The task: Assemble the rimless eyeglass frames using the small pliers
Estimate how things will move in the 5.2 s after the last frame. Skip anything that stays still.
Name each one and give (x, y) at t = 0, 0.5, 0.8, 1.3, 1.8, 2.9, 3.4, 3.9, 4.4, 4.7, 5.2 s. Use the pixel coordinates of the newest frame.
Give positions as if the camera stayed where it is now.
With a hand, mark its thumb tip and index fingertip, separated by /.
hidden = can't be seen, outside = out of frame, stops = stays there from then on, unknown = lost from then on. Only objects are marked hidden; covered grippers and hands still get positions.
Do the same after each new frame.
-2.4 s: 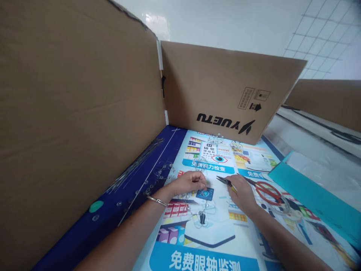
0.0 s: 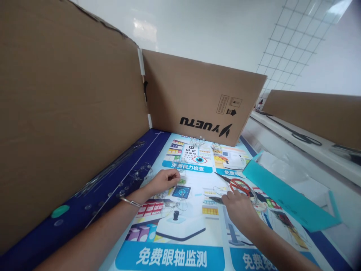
small yellow-handled pliers: (221, 200) (208, 185) (200, 185) (197, 182) (201, 181) (200, 183) (200, 183) (200, 183) (199, 185) (198, 184) (199, 181)
beaded wire frame with loops: (174, 200) (173, 201) (174, 199) (174, 199) (171, 200) (172, 200) (172, 201) (172, 201) (175, 195) (177, 190) (180, 193)
left hand: (179, 180)/(177, 182) (179, 179)/(179, 181) (182, 178)/(180, 182) (183, 181)/(180, 184) (179, 169)/(176, 176) (171, 189)/(171, 192) (172, 191)/(168, 195) (169, 192)/(168, 195) (172, 184)/(175, 185) (175, 179)/(177, 180) (178, 178)/(179, 179)
right hand: (231, 203)/(226, 203) (218, 185)/(215, 187) (210, 184)/(206, 184) (207, 181)/(202, 180) (199, 183)/(200, 188) (197, 185)/(197, 191) (197, 185)/(197, 191) (196, 185)/(198, 192) (197, 187)/(198, 190) (198, 187)/(199, 188) (201, 185)/(201, 182)

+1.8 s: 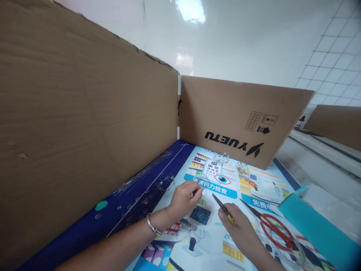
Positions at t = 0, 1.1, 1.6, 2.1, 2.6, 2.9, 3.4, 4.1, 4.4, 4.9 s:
small yellow-handled pliers: (225, 209) (222, 211) (223, 211) (223, 212) (221, 213) (219, 211) (221, 208) (219, 211) (216, 213) (213, 211)
beaded wire frame with loops: (189, 224) (190, 225) (190, 226) (190, 226) (193, 219) (196, 213) (199, 217) (203, 226) (202, 230) (202, 229)
left hand: (201, 189)/(197, 196) (190, 211)/(190, 215) (191, 213)/(187, 217) (188, 214)/(187, 217) (192, 204)/(194, 206) (195, 199)/(197, 200) (198, 198)/(199, 200) (201, 202)/(201, 205) stops
right hand: (222, 212)/(223, 218) (219, 213)/(219, 221) (219, 213)/(219, 221) (218, 213)/(220, 222) (219, 216)/(219, 219) (220, 216)/(220, 217) (223, 213)/(224, 210) (225, 213)/(222, 207) (226, 214)/(220, 208) (223, 212)/(217, 205)

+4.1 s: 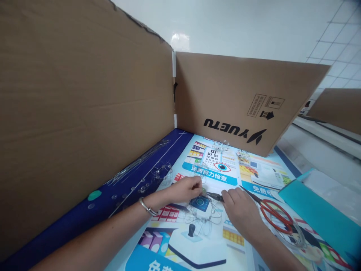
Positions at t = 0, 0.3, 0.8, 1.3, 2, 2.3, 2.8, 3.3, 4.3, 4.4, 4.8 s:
right hand: (226, 200)/(222, 194) (226, 201)/(220, 194) (223, 199)/(217, 192) (223, 199)/(217, 192) (224, 201)/(216, 192) (223, 199)/(217, 193) (219, 200)/(217, 194) (222, 198)/(218, 191) (228, 202)/(223, 198) (228, 203)/(223, 199) (230, 203)/(225, 203)

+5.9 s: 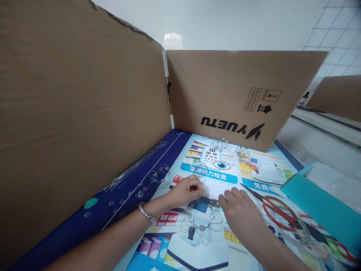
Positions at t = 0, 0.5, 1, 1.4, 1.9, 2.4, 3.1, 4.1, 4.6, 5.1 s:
small yellow-handled pliers: (216, 203) (222, 200) (222, 201) (221, 200) (220, 199) (224, 201) (222, 206) (228, 204) (222, 208) (222, 209)
left hand: (203, 192)/(201, 195) (202, 193)/(202, 196) (203, 195)/(201, 198) (202, 195)/(201, 199) (202, 196)/(200, 200) (202, 194)/(200, 197) (202, 195)/(203, 197) (199, 201)/(201, 204) stops
right hand: (230, 204)/(224, 204) (231, 202)/(231, 204) (228, 203)/(228, 205) (227, 202)/(228, 203) (232, 199)/(228, 201) (229, 205)/(228, 204) (222, 209)/(223, 212) (230, 211)/(229, 211) (225, 209)/(223, 209) (230, 210)/(229, 213)

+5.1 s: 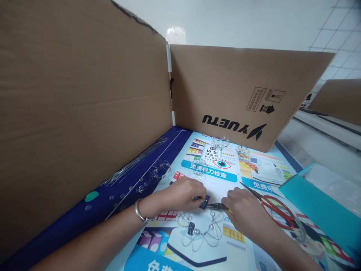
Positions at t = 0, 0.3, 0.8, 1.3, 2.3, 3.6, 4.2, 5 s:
small yellow-handled pliers: (222, 206) (222, 207) (223, 206) (220, 199) (219, 198) (217, 197) (220, 199) (224, 193)
beaded wire frame with loops: (201, 224) (201, 224) (201, 224) (201, 213) (202, 212) stops
left hand: (200, 199)/(201, 203) (202, 200)/(202, 205) (202, 200)/(203, 202) (203, 188)/(201, 191) (204, 193)/(204, 195) (201, 191)/(202, 194) stops
right hand: (230, 208)/(228, 210) (230, 207)/(229, 210) (230, 207)/(230, 210) (230, 200)/(226, 201) (227, 199)/(225, 201) (229, 199)/(223, 197) (230, 199)/(228, 201) (230, 195)/(226, 192)

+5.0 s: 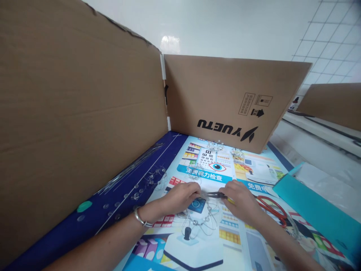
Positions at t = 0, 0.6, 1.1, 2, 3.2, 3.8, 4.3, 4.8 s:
small yellow-handled pliers: (219, 195) (215, 201) (214, 201) stops
right hand: (225, 197)/(221, 194) (224, 198)/(220, 199) (223, 199)/(220, 199) (223, 201)/(219, 200) (222, 199)/(219, 200) (222, 199)/(221, 201) (222, 200)/(219, 201) (222, 200)/(218, 200)

